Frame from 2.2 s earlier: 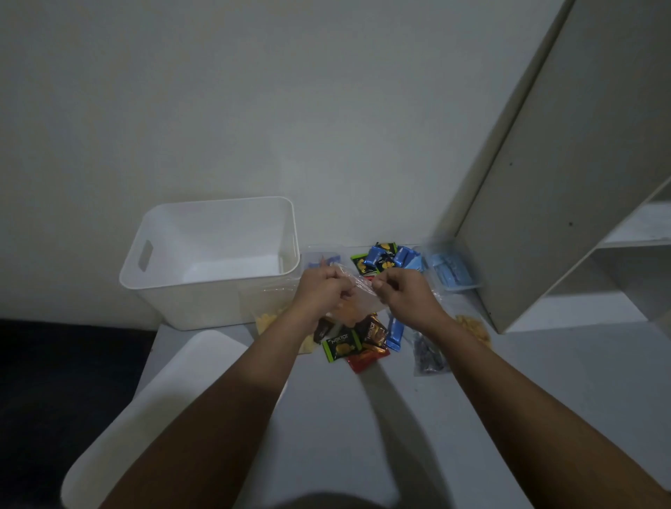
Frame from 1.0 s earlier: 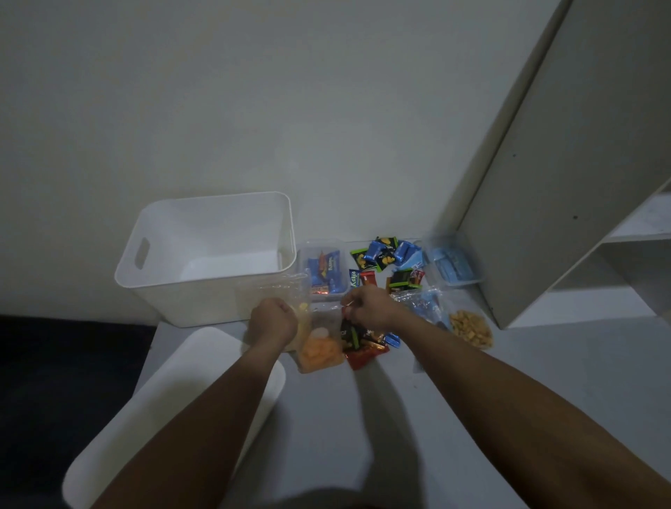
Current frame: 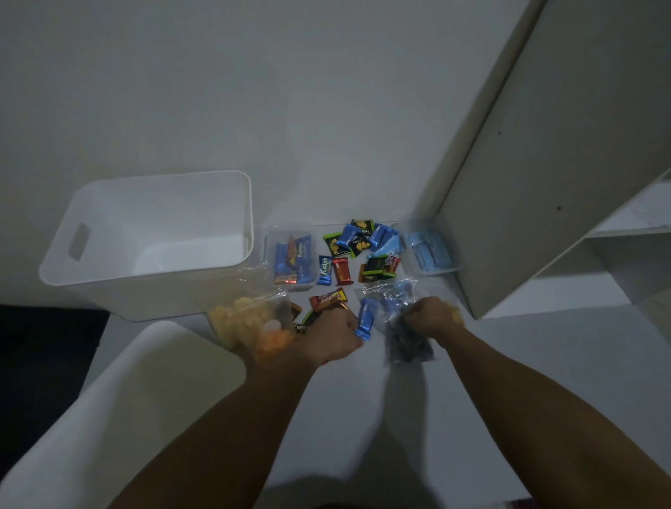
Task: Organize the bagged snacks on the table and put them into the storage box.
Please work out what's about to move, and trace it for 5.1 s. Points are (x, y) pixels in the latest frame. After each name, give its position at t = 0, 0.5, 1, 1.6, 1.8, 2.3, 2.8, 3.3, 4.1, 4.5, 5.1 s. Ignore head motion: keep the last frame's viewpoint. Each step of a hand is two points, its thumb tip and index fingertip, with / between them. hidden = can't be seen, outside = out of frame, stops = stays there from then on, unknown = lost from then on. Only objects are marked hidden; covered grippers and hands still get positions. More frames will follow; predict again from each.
clear zip bag of dark snacks: (405, 330) (397, 310) (388, 309) (382, 294) (382, 286) (379, 296) (375, 279) (370, 288) (369, 289) (364, 285) (353, 273)
left hand: (362, 341)/(359, 337) (371, 283)/(373, 303) (366, 273)/(372, 278) (373, 282)/(372, 286) (373, 276)/(372, 283) (356, 250)/(358, 246) (367, 243)/(367, 238) (374, 240)/(375, 237) (379, 240)/(378, 239) (374, 240)/(373, 235) (352, 228)/(352, 222)
right hand: (408, 314)/(411, 318) (411, 311)/(402, 300) (405, 297)/(395, 290) (406, 257)/(401, 264) (404, 252)/(401, 259) (400, 252)/(399, 260) (394, 246)/(395, 246) (391, 241)/(391, 241) (386, 240)/(387, 241) (390, 241)/(388, 240) (394, 245)/(395, 235)

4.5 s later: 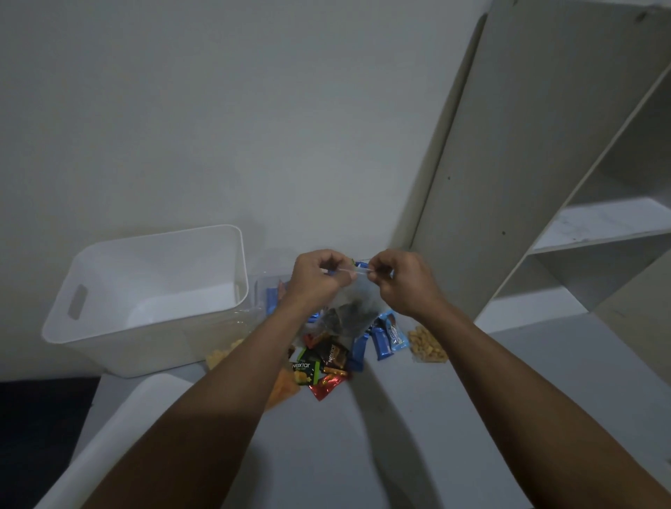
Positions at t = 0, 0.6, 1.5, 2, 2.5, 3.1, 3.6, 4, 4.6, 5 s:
clear zip bag of dark snacks: (351, 310) (342, 302) (346, 294) (344, 300) (344, 315) (290, 380) (288, 393) (275, 393) stops
clear zip bag of golden nuts: (427, 342) (427, 342) (427, 342) (427, 342) (427, 342) (427, 342) (427, 342) (427, 342) (435, 330) (433, 337)
left hand: (355, 272)/(354, 268) (336, 264)/(335, 260) (339, 255)/(332, 278) (340, 274)/(344, 276) (312, 278)/(314, 270) (253, 373)/(260, 368) (280, 348)/(272, 325) (371, 333)/(366, 323) (428, 357)/(423, 354) (419, 340)/(418, 349)
right hand: (370, 273)/(368, 272) (373, 276)/(373, 268) (366, 275)/(368, 270) (361, 277)/(363, 281) (358, 280)/(359, 290) (294, 341)/(295, 345) (307, 324)/(314, 330) (404, 331)/(417, 338) (439, 344)/(445, 344) (447, 366)/(443, 353)

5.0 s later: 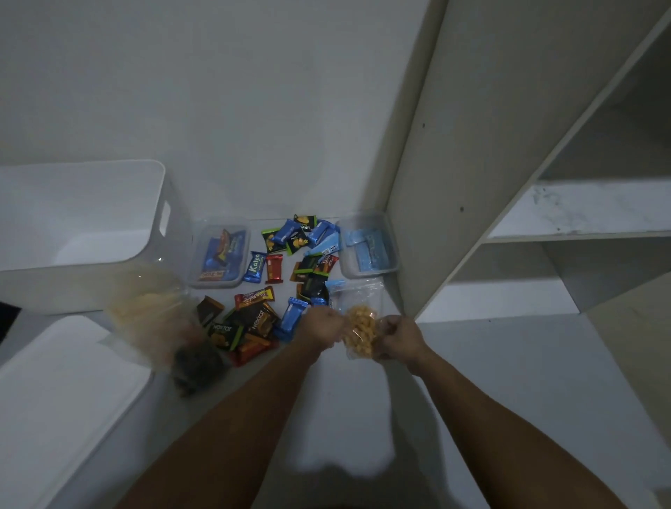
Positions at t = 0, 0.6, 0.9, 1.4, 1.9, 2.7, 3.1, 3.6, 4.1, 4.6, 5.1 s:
clear zip bag of golden nuts: (360, 323) (360, 317) (354, 324) (354, 314) (352, 309) (345, 301) (337, 299) (342, 300) (324, 290) (271, 297) (210, 282)
left hand: (348, 322)/(348, 330) (338, 301)/(346, 305) (341, 304)/(345, 313) (332, 289)/(330, 306) (329, 278)/(333, 274) (334, 266)/(335, 262) (335, 262)/(334, 259) (337, 263)/(334, 260) (308, 260)/(305, 255) (254, 282)/(246, 256) (207, 323)/(198, 305)
right hand: (378, 355)/(375, 340) (383, 335)/(372, 325) (367, 303)/(362, 298) (367, 283)/(361, 279) (361, 266)/(358, 261) (351, 263)/(349, 235) (343, 263)/(343, 231) (341, 263)/(343, 234) (345, 263)/(351, 222) (295, 260)/(289, 256) (244, 222)/(236, 221)

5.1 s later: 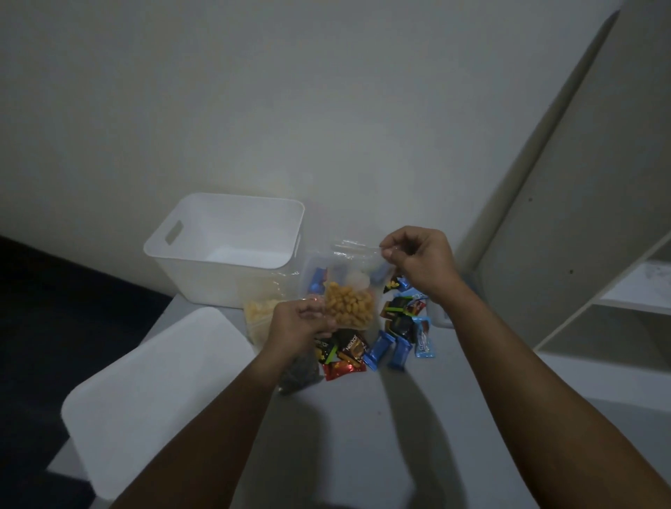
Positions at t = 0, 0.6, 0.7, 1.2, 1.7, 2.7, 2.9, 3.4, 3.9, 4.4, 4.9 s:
clear zip bag of dark snacks: (300, 370) (300, 370) (300, 370) (300, 370) (300, 370) (300, 370) (300, 370) (281, 364) (253, 331) (237, 231) (262, 238)
clear zip bag of golden nuts: (351, 292) (323, 313) (319, 320) (298, 375) (300, 377) (299, 378) (299, 378) (303, 384) (289, 312) (259, 199) (267, 224)
left hand: (334, 326)/(330, 310) (311, 312)/(312, 302) (304, 318)/(306, 310) (284, 362)/(280, 368) (283, 338)/(278, 338) (273, 319)/(274, 312) (273, 326)/(273, 321) (279, 336)/(280, 334) (249, 286)/(252, 288) (224, 183)/(223, 186) (251, 209)/(254, 211)
right hand: (386, 251)/(382, 249) (339, 277)/(333, 274) (333, 282)/(328, 280) (314, 340)/(308, 343) (313, 329)/(309, 328) (314, 336)/(312, 328) (317, 339)/(311, 334) (331, 343)/(318, 345) (318, 283)/(312, 279) (278, 171)/(273, 163) (271, 207)/(272, 214)

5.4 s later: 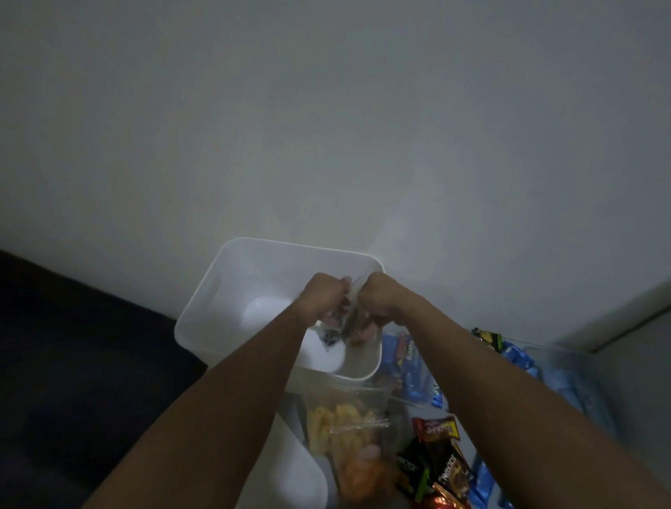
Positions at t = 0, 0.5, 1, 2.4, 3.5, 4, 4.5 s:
clear zip bag of orange snacks: (364, 462) (364, 462) (364, 462) (364, 462) (364, 462) (366, 499) (297, 482)
clear zip bag of dark snacks: (332, 323) (335, 331) (331, 325) (331, 317) (340, 311) stops
clear zip bag of golden nuts: (360, 321) (361, 331) (362, 334) (350, 318) (366, 349) (366, 349) hidden
clear zip bag of yellow chips: (339, 422) (339, 422) (339, 422) (339, 422) (339, 422) (340, 420) (364, 389)
left hand: (348, 282)/(350, 298) (337, 278)/(334, 301) (323, 315)/(320, 315) (305, 306)/(302, 300) (343, 378)/(330, 396) (365, 493)/(356, 490) (296, 437)/(284, 451)
right hand: (360, 304)/(358, 312) (387, 303)/(376, 306) (386, 323)/(376, 309) (352, 287)/(356, 288) (387, 415)/(385, 387) (363, 423)/(372, 420) (400, 331)/(395, 338)

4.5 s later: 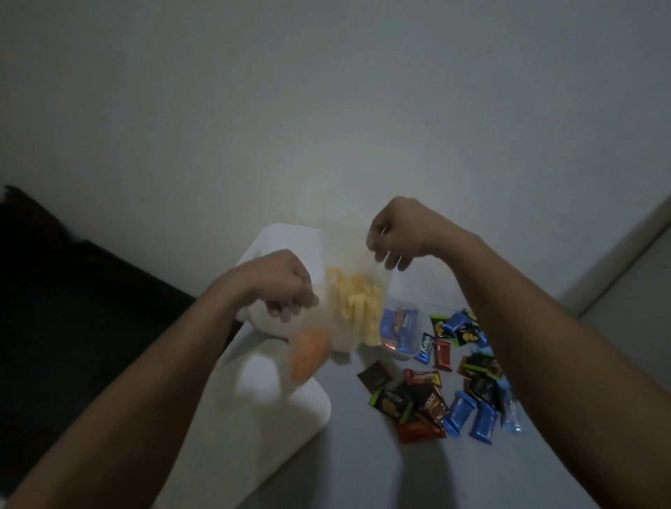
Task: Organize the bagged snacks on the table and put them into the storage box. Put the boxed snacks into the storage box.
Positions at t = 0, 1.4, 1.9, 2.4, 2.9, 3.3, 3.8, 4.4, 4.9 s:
clear zip bag of orange snacks: (310, 342) (332, 303) (334, 302) (337, 301) (351, 297) (346, 294) (351, 293) hidden hidden
clear zip bag of yellow chips: (356, 290) (355, 302) (353, 304) (354, 300) (362, 291) stops
left hand: (312, 303)/(304, 306) (333, 276)/(335, 291) unknown
right hand: (377, 244)/(374, 249) (351, 273)/(357, 283) (346, 269)/(355, 269) (354, 274)/(365, 275) (378, 278)/(388, 290) (407, 284)/(416, 295) (489, 333)/(497, 341) (563, 400)/(572, 401) (561, 386)/(572, 390)

